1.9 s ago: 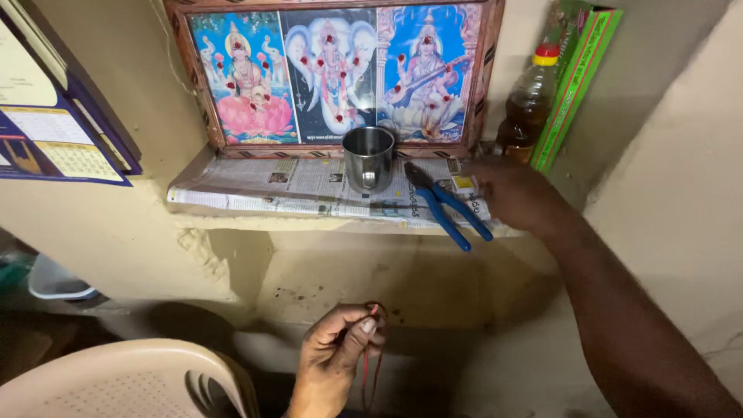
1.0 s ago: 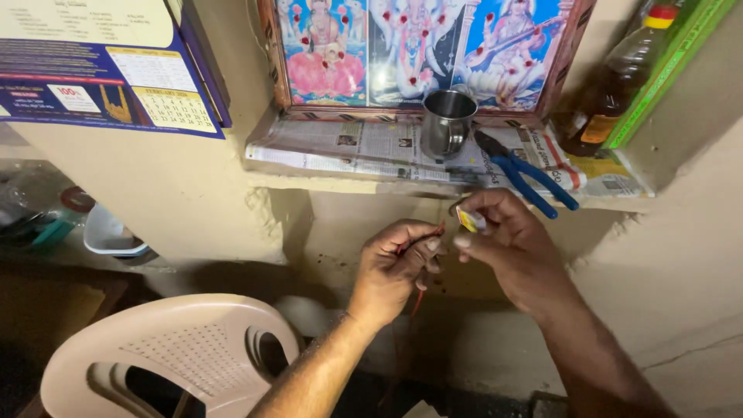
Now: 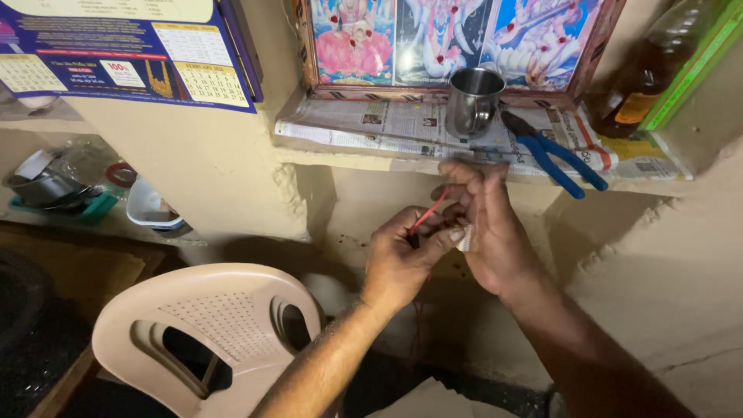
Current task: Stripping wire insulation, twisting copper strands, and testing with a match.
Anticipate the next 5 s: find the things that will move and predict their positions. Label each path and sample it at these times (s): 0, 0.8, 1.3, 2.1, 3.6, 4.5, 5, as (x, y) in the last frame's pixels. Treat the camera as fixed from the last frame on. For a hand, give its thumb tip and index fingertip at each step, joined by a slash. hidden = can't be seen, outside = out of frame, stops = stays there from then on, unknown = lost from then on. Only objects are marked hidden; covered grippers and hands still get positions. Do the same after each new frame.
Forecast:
thin red wire: (416, 226) (399, 225) (412, 227) (406, 219) (401, 197) (410, 198) (425, 213)
small yellow matchbox: (464, 237) (435, 223) (448, 219) (437, 215) (427, 208) (428, 216) (434, 234)
left hand: (455, 232)/(450, 219) (426, 221)/(432, 214) (408, 239)/(404, 228) (430, 221)/(429, 195) (405, 199)/(406, 199) (409, 203)/(420, 198) (423, 220)/(429, 226)
right hand: (504, 171)/(443, 174) (437, 242)/(432, 207) (449, 239)/(446, 207) (445, 235)/(438, 192) (439, 224)/(443, 214) (451, 237)/(441, 220) (453, 260)/(435, 240)

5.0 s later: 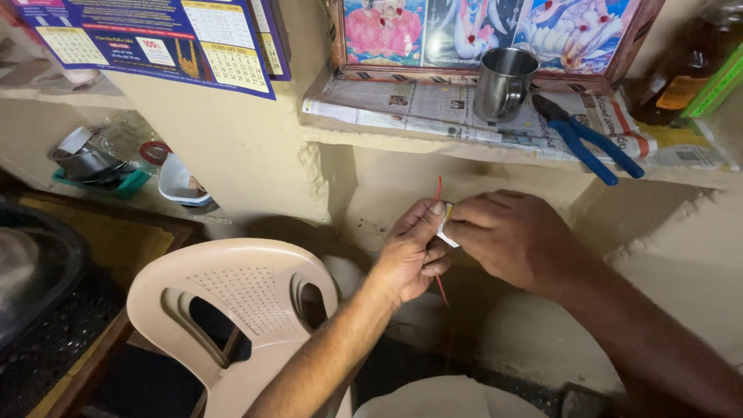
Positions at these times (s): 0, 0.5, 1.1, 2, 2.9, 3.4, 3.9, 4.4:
thin red wire: (439, 200) (434, 187) (419, 194) (415, 206) (421, 202) (424, 197) (443, 223) (414, 173)
small yellow matchbox: (447, 222) (449, 217) (444, 199) (440, 209) (446, 213) (450, 213) (461, 212) (439, 157)
matchstick: hidden hidden hidden hidden (466, 213) (481, 196) (467, 175) (470, 150)
left hand: (437, 207)/(442, 213) (433, 196)/(436, 202) (434, 196)/(431, 196) (434, 207)/(430, 209) (432, 205)/(433, 190) (432, 199)/(438, 195) (467, 227)/(469, 209) (446, 174)/(447, 149)
right hand: (467, 249)/(448, 228) (462, 223)/(460, 198) (462, 216)/(464, 199) (458, 214)/(459, 185) (466, 225)/(466, 203) (493, 207)/(469, 187) (474, 181)/(463, 163) (488, 161)/(488, 149)

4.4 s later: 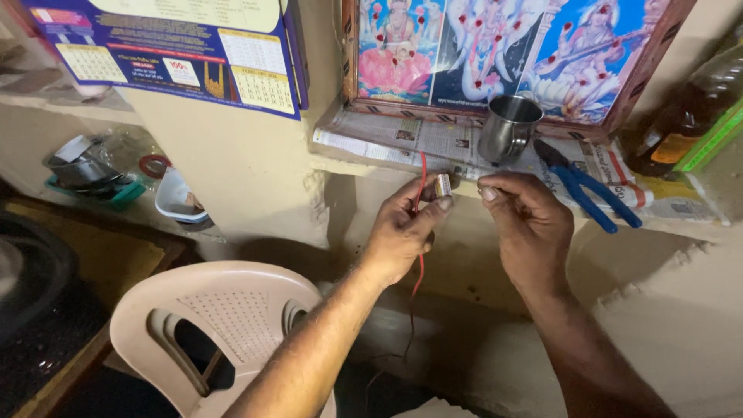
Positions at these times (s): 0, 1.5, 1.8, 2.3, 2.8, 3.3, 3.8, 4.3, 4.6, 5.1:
thin red wire: (418, 200) (434, 169) (441, 181) (447, 189) (449, 191) (451, 194) stops
small yellow matchbox: (443, 186) (424, 130) stops
matchstick: (471, 181) (475, 173) (471, 183) (468, 187) (469, 190) (467, 194) stops
left hand: (448, 202)/(450, 180) (433, 177)/(439, 163) (440, 189)/(434, 193) (442, 198)/(440, 205) (443, 199)/(440, 208) (445, 203)/(442, 212) (445, 203)/(446, 209) (446, 201)/(446, 209) (450, 202)/(446, 211) (451, 204)/(448, 212)
right hand: (487, 193)/(487, 182) (495, 176)/(494, 168) (485, 182)/(489, 173) (484, 188)/(502, 166) (482, 190)/(504, 168) (483, 194)/(506, 169) (486, 194)/(509, 170) stops

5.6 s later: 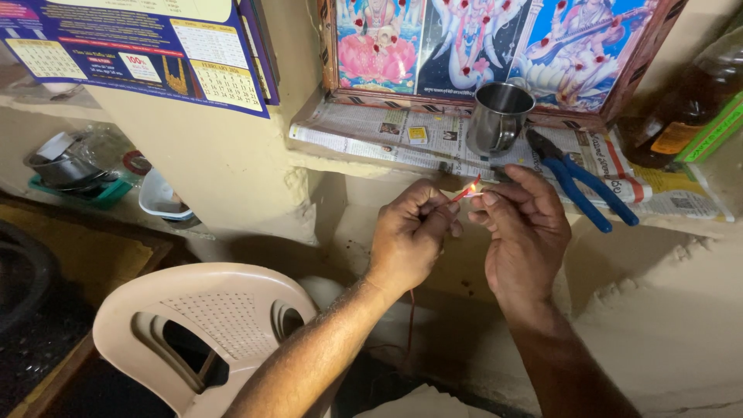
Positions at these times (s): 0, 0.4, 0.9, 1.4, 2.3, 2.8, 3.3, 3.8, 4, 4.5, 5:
thin red wire: (456, 199) (458, 199) (456, 199) (457, 200) (455, 200) (458, 202) (453, 202) (453, 207) (456, 211) (458, 214) (455, 205)
matchstick: (476, 194) (480, 193) (477, 194) (473, 195) (476, 195) (476, 198) (472, 197) (471, 206) (477, 209) (475, 216) (474, 206)
left hand: (452, 206)/(450, 215) (455, 206)/(450, 215) (456, 206)/(448, 216) (455, 206)/(450, 213) (451, 206)/(446, 215) (450, 210)/(446, 216) (449, 209)/(442, 218) (449, 214)/(444, 220) (449, 217)/(447, 221) (449, 222)/(446, 224) (446, 214)/(440, 220)
right hand: (494, 195)/(511, 168) (494, 194)/(508, 170) (492, 201)/(511, 170) (486, 203)/(511, 166) (489, 201)/(514, 166) (487, 203)/(517, 164) (490, 203)/(501, 171) (492, 205)/(493, 171) (496, 203)/(486, 174) (491, 207)/(478, 177) (490, 214)/(510, 176)

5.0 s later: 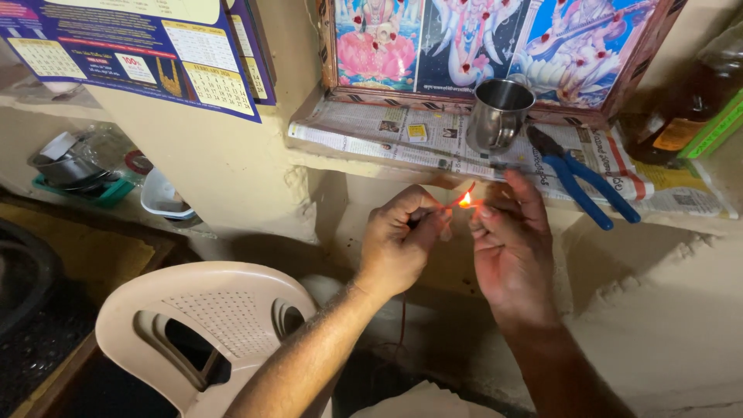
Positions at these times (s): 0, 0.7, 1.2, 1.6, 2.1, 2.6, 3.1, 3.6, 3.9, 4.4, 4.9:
thin red wire: (453, 204) (457, 207) (459, 208) (462, 208) (465, 210) (468, 211) (468, 222) (485, 257) (464, 249) (487, 283) (475, 284)
matchstick: (472, 206) (475, 205) (477, 205) (480, 207) (483, 208) (488, 208) (435, 349) stops
left hand: (444, 213)/(438, 219) (451, 215)/(443, 226) (454, 216)/(446, 227) (455, 216)/(448, 227) (458, 217)/(448, 227) (459, 220)/(448, 226) (456, 228)/(457, 233) (474, 259)/(489, 250) (448, 255)/(452, 259) (472, 292)/(476, 289) (455, 290)/(455, 296)
right hand: (489, 213)/(509, 175) (489, 213)/(520, 171) (493, 213)/(528, 170) (494, 215)/(531, 171) (497, 218)/(535, 173) (501, 216)/(538, 174) (571, 243)/(574, 216) (511, 259)/(510, 247) (572, 291)/(560, 260) (506, 296)/(503, 284) (547, 299)/(536, 283)

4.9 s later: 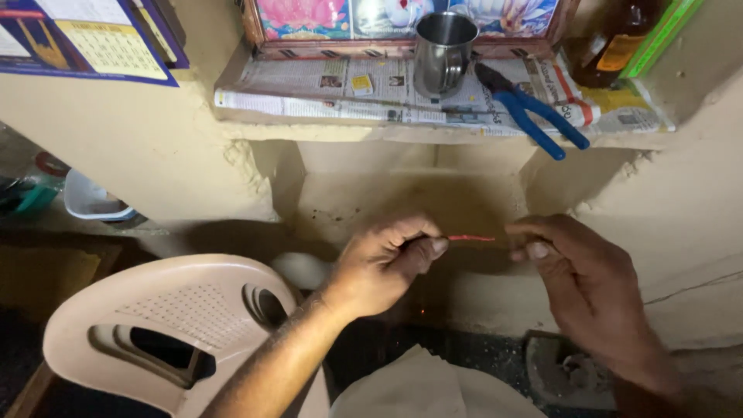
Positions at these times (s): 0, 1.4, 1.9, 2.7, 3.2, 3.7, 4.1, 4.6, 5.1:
thin red wire: (457, 238) (446, 213) (446, 185) (439, 193) (464, 185) (482, 202) (486, 206) (452, 177) (439, 165)
left hand: (438, 247)/(439, 252) (428, 224)/(438, 208) (419, 203)/(435, 181) (420, 213)/(433, 194) (449, 184)/(444, 180) (470, 215)/(481, 208) (477, 213)/(478, 204) (440, 190)/(437, 178) (432, 181)/(423, 169)
right hand: (529, 245)/(517, 230) (473, 198)/(476, 166) (468, 187)/(475, 149) (463, 191)/(472, 145) (491, 179)/(485, 161) (511, 180)/(504, 171) (502, 196)/(496, 169) (473, 174)/(475, 132) (457, 159)/(463, 107)

